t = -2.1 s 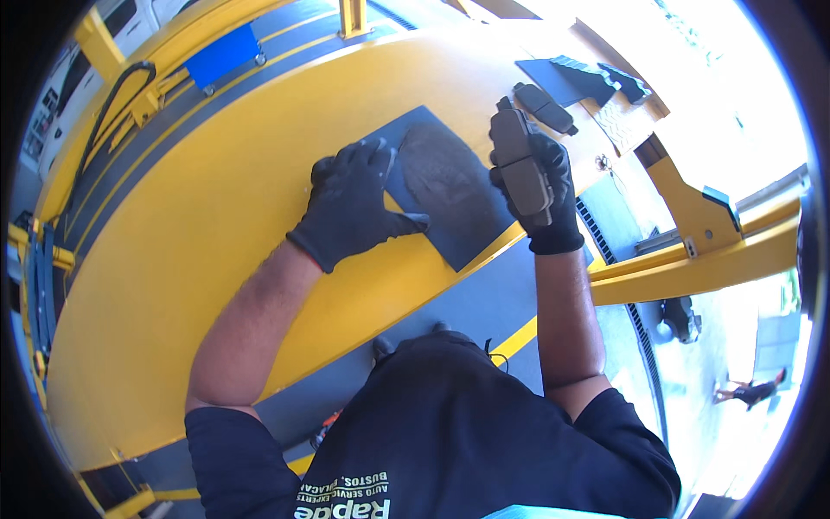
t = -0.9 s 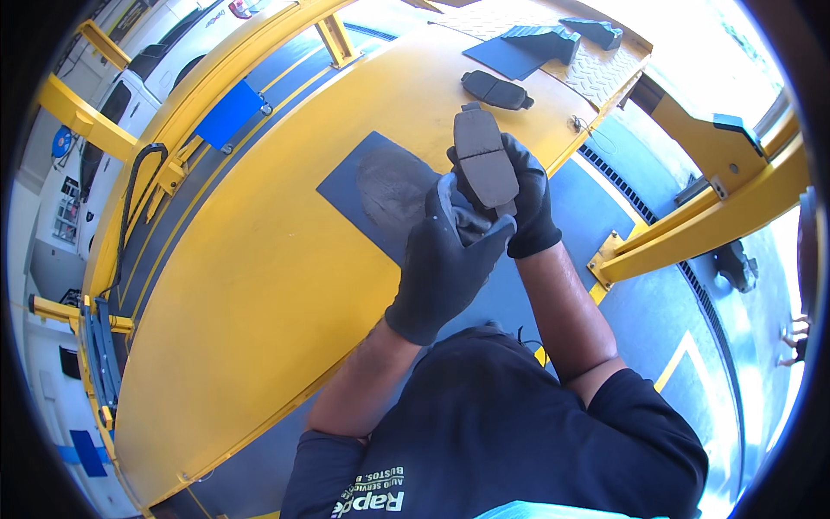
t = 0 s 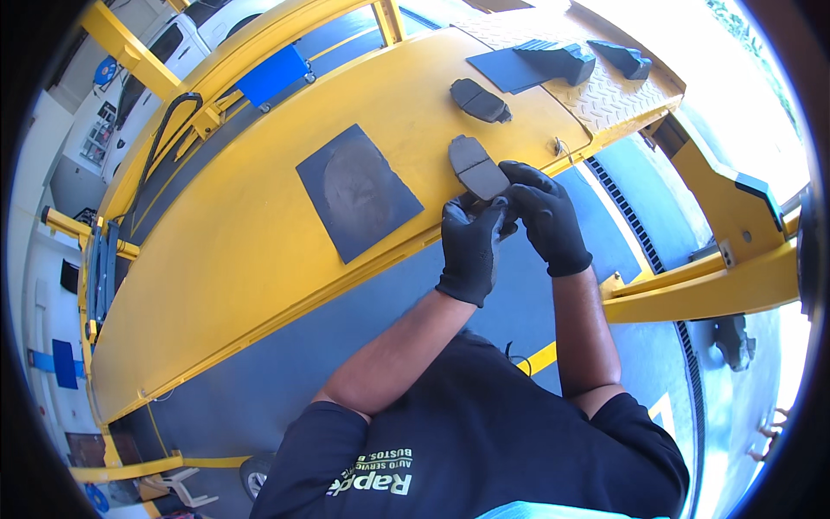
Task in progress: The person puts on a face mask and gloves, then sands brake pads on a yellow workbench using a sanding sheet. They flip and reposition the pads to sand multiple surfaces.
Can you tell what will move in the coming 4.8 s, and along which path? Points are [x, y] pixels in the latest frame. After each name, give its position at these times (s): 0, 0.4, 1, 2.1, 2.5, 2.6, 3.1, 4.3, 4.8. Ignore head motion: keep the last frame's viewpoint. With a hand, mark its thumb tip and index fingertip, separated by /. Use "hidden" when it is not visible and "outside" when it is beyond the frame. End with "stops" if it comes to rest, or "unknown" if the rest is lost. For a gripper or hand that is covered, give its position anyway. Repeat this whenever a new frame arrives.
dark sandpaper sheet: [358, 192] [358, 192] [358, 192] [502, 320] [636, 423] [650, 426] [699, 359] [678, 270] [676, 268]
left hand: [501, 198]/[486, 187] [502, 200]/[493, 186] [308, 150]/[305, 133] [376, 309]/[374, 263] [571, 365]/[566, 358] [593, 366]/[586, 361] [644, 325]/[635, 326] [677, 423]/[673, 431] [682, 410]/[676, 419]
right hand: [513, 196]/[502, 179] [514, 183]/[508, 165] [462, 240]/[472, 222] [534, 375]/[540, 346] [624, 450]/[634, 434] [635, 453]/[644, 439] [692, 381]/[694, 373] [678, 279]/[675, 275] [676, 281]/[674, 276]

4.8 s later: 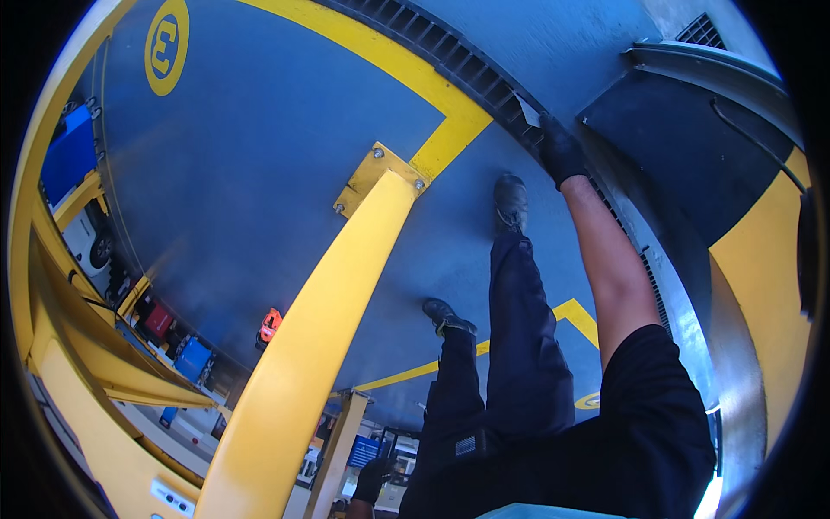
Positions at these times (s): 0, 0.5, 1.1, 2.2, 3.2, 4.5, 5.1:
dark grey brake pad: [93, 381] [93, 381] [93, 381] [93, 381] [93, 381] [115, 394] [115, 394]
dark sandpaper sheet: [528, 112] [491, 72] [513, 100] [401, 427] [149, 417] [124, 404] [126, 403]
left hand: [380, 460]/[386, 457] [379, 456]/[385, 454] [380, 450]/[386, 447] [414, 438]/[419, 433] [151, 418]/[150, 415] [131, 390]/[113, 379] [131, 391]/[115, 378]
right hand: [545, 135]/[541, 117] [528, 118]/[518, 104] [538, 122]/[530, 110] [443, 420]/[430, 407] [158, 424]/[150, 413] [123, 399]/[110, 396] [122, 399]/[117, 398]

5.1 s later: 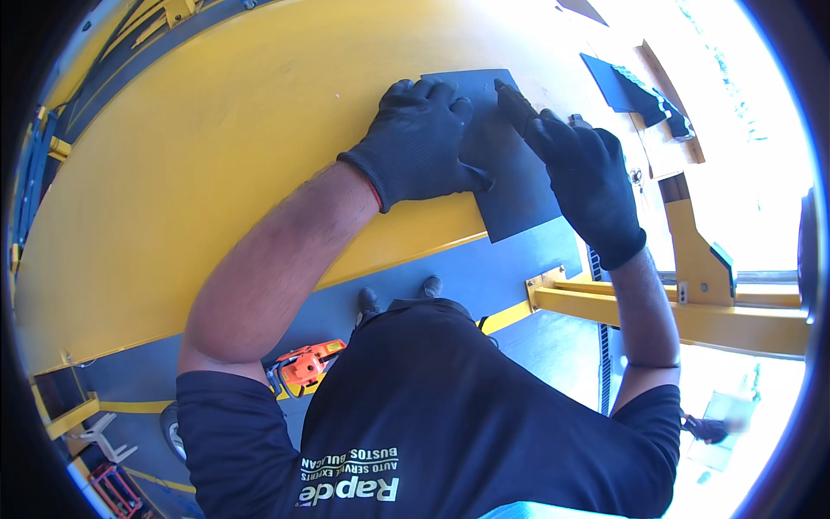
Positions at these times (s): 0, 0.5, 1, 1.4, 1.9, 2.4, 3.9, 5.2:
dark grey brake pad: [521, 114] [498, 134] [495, 125] [488, 124] [499, 142] [501, 137] [501, 127] [494, 99]
left hand: [479, 180]/[455, 101] [482, 178]/[455, 100] [478, 185]/[459, 96] [464, 184]/[454, 95] [476, 188]/[460, 95] [466, 170]/[456, 84] [453, 159]/[449, 63] [471, 158]/[450, 64]
right hand: [554, 162]/[534, 129] [540, 190]/[503, 170] [493, 183]/[498, 132] [475, 177]/[475, 117] [488, 183]/[489, 126] [489, 178]/[489, 116] [487, 164]/[484, 112] [487, 135]/[476, 85]

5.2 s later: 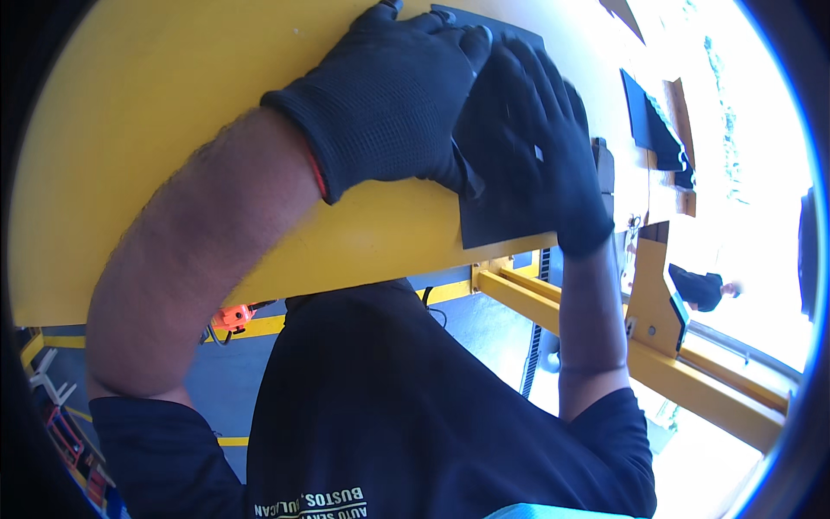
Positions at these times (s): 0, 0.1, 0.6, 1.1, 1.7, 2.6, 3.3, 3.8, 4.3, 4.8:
dark grey brake pad: [604, 171] [604, 171] [604, 171] [604, 171] [604, 171] [604, 171] [604, 171] [604, 171] [597, 186] [614, 189]
dark grey brake pad: [516, 91] [506, 63] [511, 103] [518, 118] [502, 105] hidden [492, 64] [503, 78] stops
left hand: [458, 156]/[471, 25] [458, 157]/[470, 23] [473, 160]/[469, 24] [472, 162]/[473, 25] [468, 159]/[470, 26] [416, 157]/[449, 27] [426, 162]/[435, 29] [413, 147]/[439, 29] [558, 253]/[602, 172] [590, 234]/[611, 164]
right hand: [489, 134]/[496, 63] [484, 119]/[491, 49] [491, 153]/[490, 84] [499, 161]/[500, 89] [492, 165]/[490, 101] [448, 91]/[485, 36] [447, 113]/[471, 48] [524, 175]/[597, 119] [567, 208]/[630, 194] [589, 205]/[639, 195]

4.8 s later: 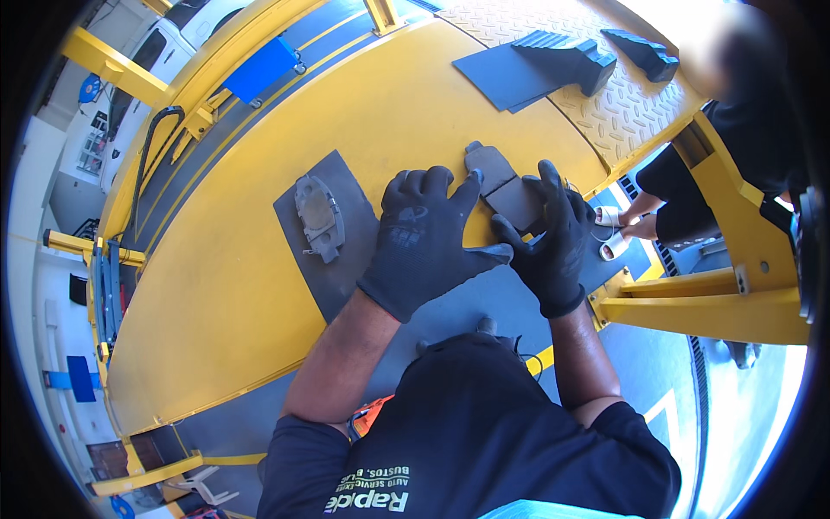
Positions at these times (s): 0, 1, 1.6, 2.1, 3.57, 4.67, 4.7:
dark grey brake pad: [319, 218] [314, 220] [330, 238] [318, 215] [322, 214] stops
left hand: [499, 255]/[467, 174] [324, 271]/[294, 203] [330, 273]/[296, 202] [329, 268]/[293, 202] [330, 266]/[292, 197] [336, 258]/[298, 190] [335, 259]/[296, 190]
right hand: [500, 222]/[541, 164] [317, 260]/[299, 214] [335, 268]/[309, 222] [321, 255]/[305, 205] [340, 247]/[307, 212] stops

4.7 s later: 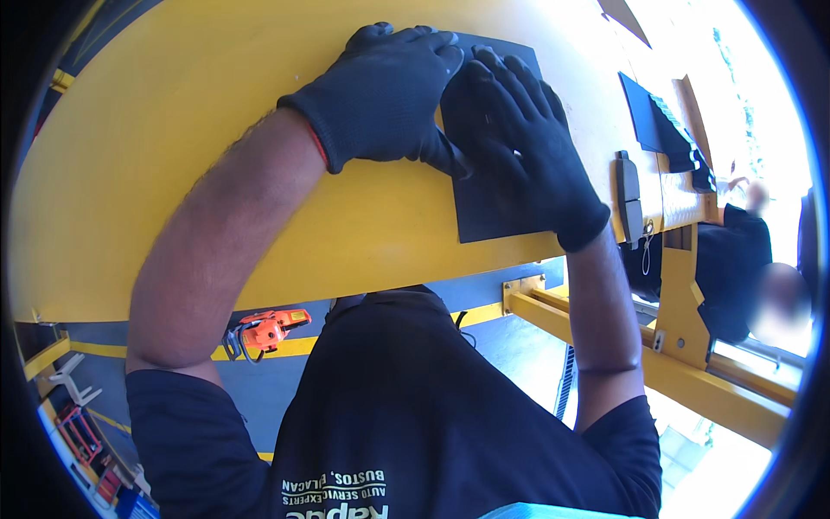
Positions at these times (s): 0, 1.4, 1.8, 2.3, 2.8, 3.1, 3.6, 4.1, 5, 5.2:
dark grey brake pad: [493, 97] [501, 103] [494, 94] [489, 117] [504, 125] [497, 131] [500, 112] [495, 110] [526, 131] [509, 117]
left hand: [452, 153]/[457, 44] [451, 151]/[452, 40] [444, 154]/[450, 39] [433, 151]/[441, 38] [449, 154]/[450, 37] [448, 156]/[447, 36] [442, 148]/[452, 39] [450, 157]/[454, 41] stops
right hand: [491, 150]/[481, 84] [486, 148]/[485, 83] [477, 137]/[481, 71] [476, 162]/[477, 95] [492, 160]/[501, 96] [497, 169]/[490, 106] [477, 138]/[493, 75] [492, 145]/[485, 88] [503, 152]/[516, 91] [501, 155]/[503, 95]

